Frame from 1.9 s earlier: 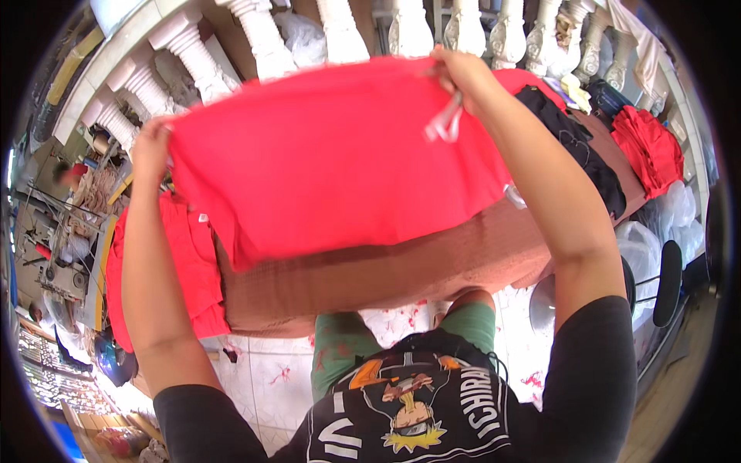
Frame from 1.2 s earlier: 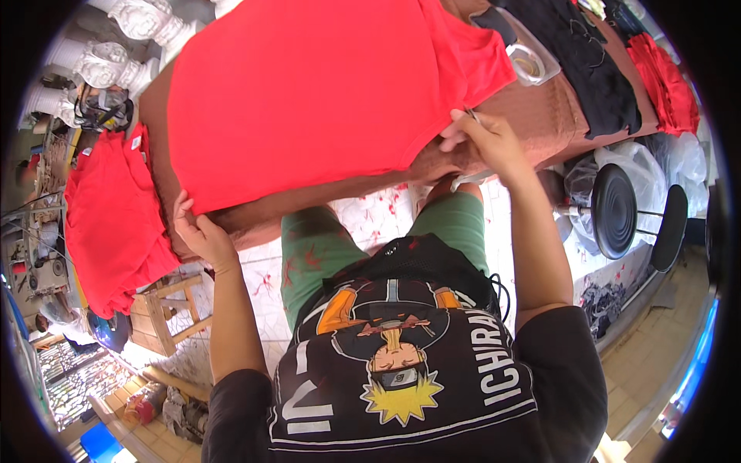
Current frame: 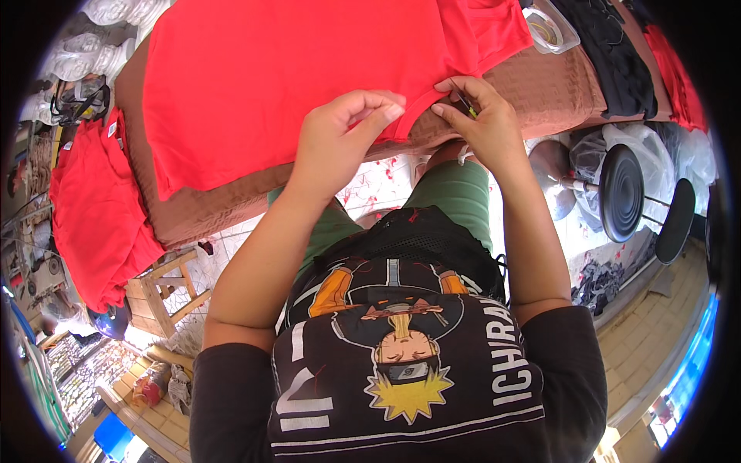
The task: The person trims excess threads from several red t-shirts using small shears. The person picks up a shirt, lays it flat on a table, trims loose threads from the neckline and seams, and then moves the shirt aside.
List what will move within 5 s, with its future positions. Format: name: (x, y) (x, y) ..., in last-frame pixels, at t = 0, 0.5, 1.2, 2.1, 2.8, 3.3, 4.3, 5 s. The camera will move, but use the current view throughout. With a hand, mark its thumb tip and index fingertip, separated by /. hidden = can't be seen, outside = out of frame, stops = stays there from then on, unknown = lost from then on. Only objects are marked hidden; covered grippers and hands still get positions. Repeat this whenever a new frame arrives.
red t-shirt: (307, 69) (301, 79) (297, 78) (289, 84) (289, 84) (302, 81) (302, 74) (302, 70)
small thread shears: (465, 103) (464, 112) (403, 150) (425, 128) (449, 83) (464, 102) (433, 94) (409, 102)
left hand: (394, 111)/(396, 111) (357, 185)/(341, 171) (355, 164)/(356, 153) (358, 142)/(363, 133) (322, 193)/(325, 179) (393, 133)/(394, 105) (400, 112)/(395, 104) (388, 84)/(380, 90)
right hand: (438, 107)/(445, 86) (444, 119)/(448, 96) (401, 160)/(397, 142) (411, 136)/(412, 116) (431, 92)/(435, 67) (440, 110)/(446, 84) (407, 104)/(405, 112) (389, 114)/(400, 97)

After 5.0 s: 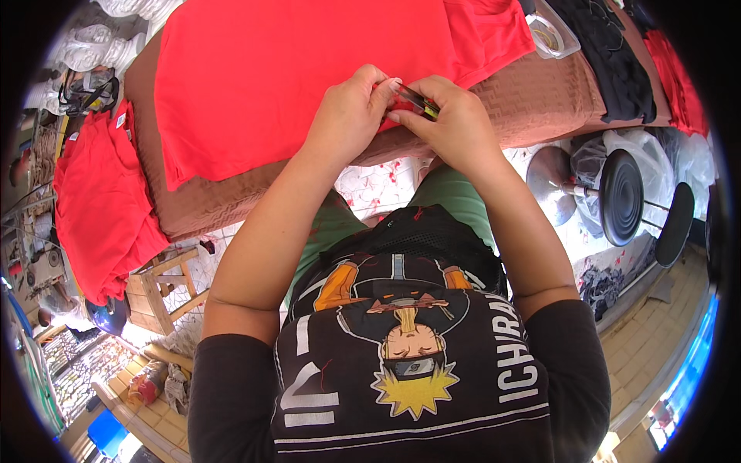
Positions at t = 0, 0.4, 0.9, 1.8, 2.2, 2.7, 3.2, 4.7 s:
small thread shears: (417, 101) (433, 96) (443, 102) (427, 116) (465, 104) (434, 126) (427, 133) (426, 94)
left hand: (396, 83)/(388, 90) (400, 100)/(397, 102) (398, 95)/(393, 99) (403, 93)/(401, 98) (350, 127)/(345, 125) (388, 140)/(390, 129) (385, 126)/(384, 126) (379, 100)/(372, 91)
right hand: (397, 111)/(408, 96) (411, 94)/(418, 93) (431, 106)/(436, 92) (421, 120)/(423, 110) (455, 109)/(456, 86) (431, 132)/(427, 117) (430, 139)/(423, 122) (403, 94)/(413, 93)

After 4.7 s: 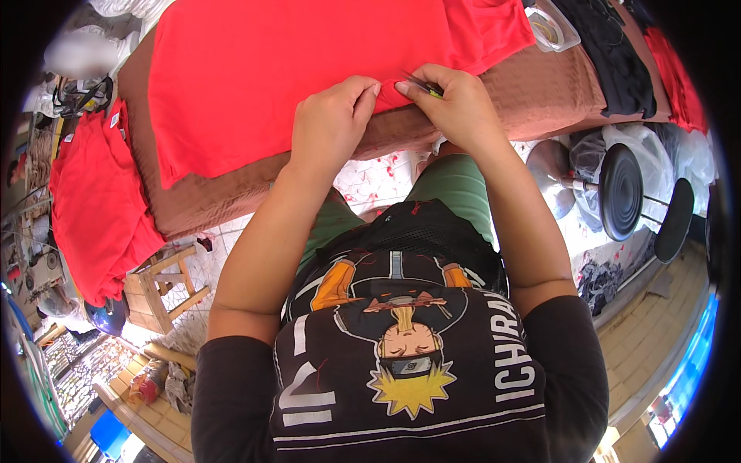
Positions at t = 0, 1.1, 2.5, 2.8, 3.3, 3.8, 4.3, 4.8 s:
red t-shirt: (310, 64) (305, 59) (315, 66) (315, 66) (315, 66) (323, 41) (311, 15) (289, 25)
small thread shears: (424, 86) (393, 91) (490, 48) (486, 52) (490, 51) (578, 84) (421, 100) (400, 128)
left hand: (376, 92)/(368, 83) (359, 75)/(355, 79) (364, 169)/(370, 166) (368, 164)/(376, 162) (331, 189)/(335, 170) (417, 106)/(393, 99) (324, 48)/(332, 53) (304, 64)/(323, 67)
right hand: (400, 86)/(411, 85) (397, 97)/(392, 86) (481, 58)/(474, 24) (479, 62)/(471, 29) (485, 62)/(476, 28) (566, 96)/(556, 66) (413, 108)/(410, 88) (400, 135)/(394, 113)

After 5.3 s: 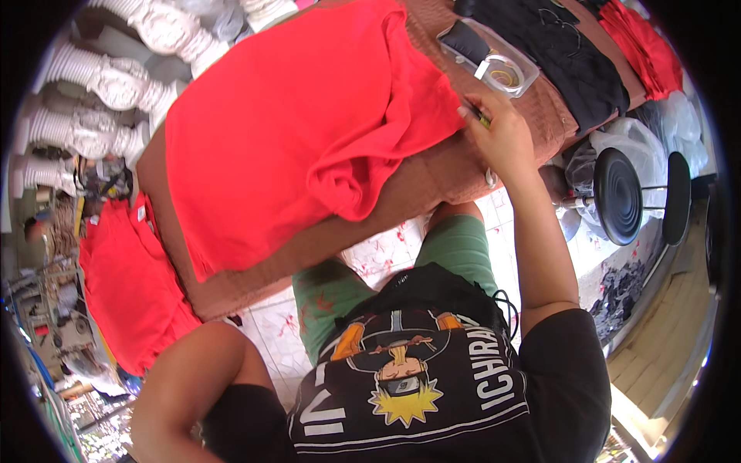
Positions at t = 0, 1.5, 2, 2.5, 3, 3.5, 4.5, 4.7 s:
red t-shirt: (307, 130) (229, 151) (224, 163) (284, 191) (291, 172) (296, 178) (298, 185) (299, 185)
small thread shears: (477, 112) outside (522, 75) (426, 158) (395, 195) (431, 148) (362, 191) (361, 193)
left hand: outside (39, 131)/(54, 102) (196, 223)/(177, 222) (293, 226)/(286, 214) (261, 228)/(267, 210) (282, 222)/(272, 212) (326, 193)/(325, 189) (326, 192)/(326, 188)

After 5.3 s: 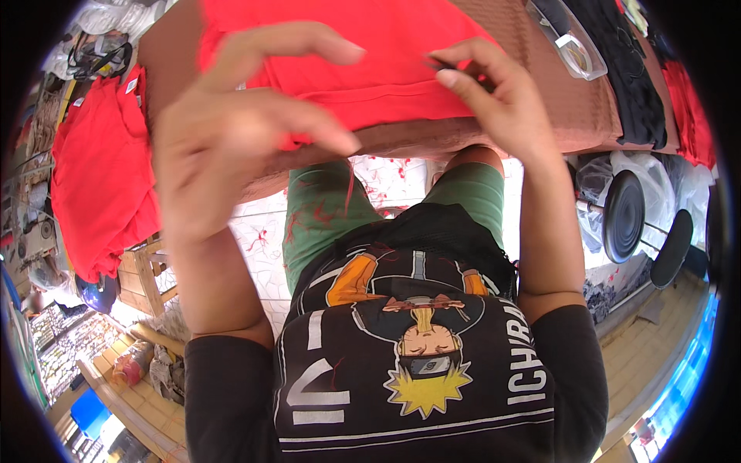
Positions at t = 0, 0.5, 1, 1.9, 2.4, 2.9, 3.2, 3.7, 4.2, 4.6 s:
red t-shirt: (359, 60) (338, 63) (385, 15) (376, 35) (363, 45) (361, 48) (364, 44) (365, 42) stops
small thread shears: (461, 72) (458, 90) (609, 41) (463, 91) (430, 110) (449, 107) (445, 105) stops
left hand: (278, 123)/(325, 139) (256, 142)/(235, 142) (286, 63)/(283, 60) (393, 126)/(397, 92) (368, 104)/(385, 73) (398, 118)/(400, 99) (402, 111)/(399, 103) (393, 93)/(388, 91) (396, 112)/(398, 96) (396, 101)/(392, 95)
right hand: (441, 78)/(440, 63) (449, 89)/(453, 65) (595, 35)/(600, 20) (445, 90)/(441, 83) (410, 113)/(416, 102) (421, 104)/(425, 101) (420, 100)/(418, 97) (407, 106)/(408, 97) (410, 105)/(415, 101) (407, 108)/(414, 105)

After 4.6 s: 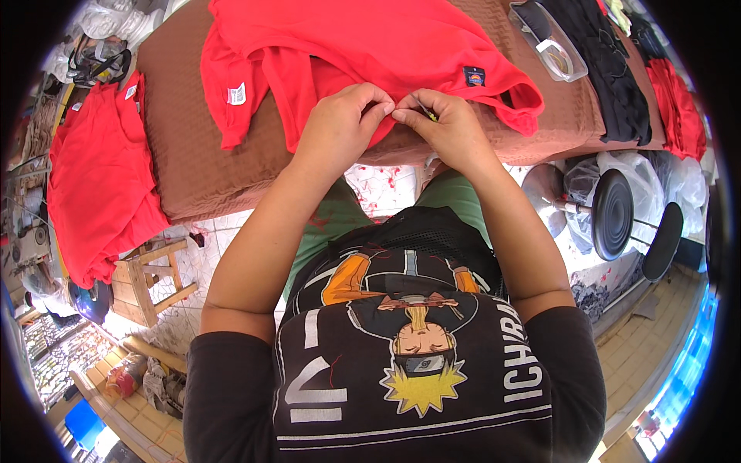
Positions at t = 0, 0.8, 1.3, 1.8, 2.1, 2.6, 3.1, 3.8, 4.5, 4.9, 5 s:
small thread shears: (426, 110) (430, 107) (428, 125) (431, 121) (423, 120) (451, 131) (484, 127) (430, 97) (431, 119) (438, 108) (435, 112)
left hand: (386, 108)/(382, 102) (395, 118)/(392, 114) (394, 111)/(393, 112) (394, 106)/(394, 110) (393, 105)/(393, 108) (377, 126)/(374, 129) (350, 125)/(352, 122) (396, 126)/(394, 107) (385, 112)/(391, 108) (391, 122)/(392, 112) (389, 116)/(388, 110)
right hand: (397, 114)/(403, 112) (406, 114)/(413, 100) (422, 134)/(426, 119) (421, 128)/(429, 117) (415, 127)/(421, 116) (437, 145)/(437, 111) (457, 138)/(452, 122) (405, 101)/(409, 96) (423, 128)/(423, 113) (427, 113)/(423, 98) (425, 120)/(421, 106)

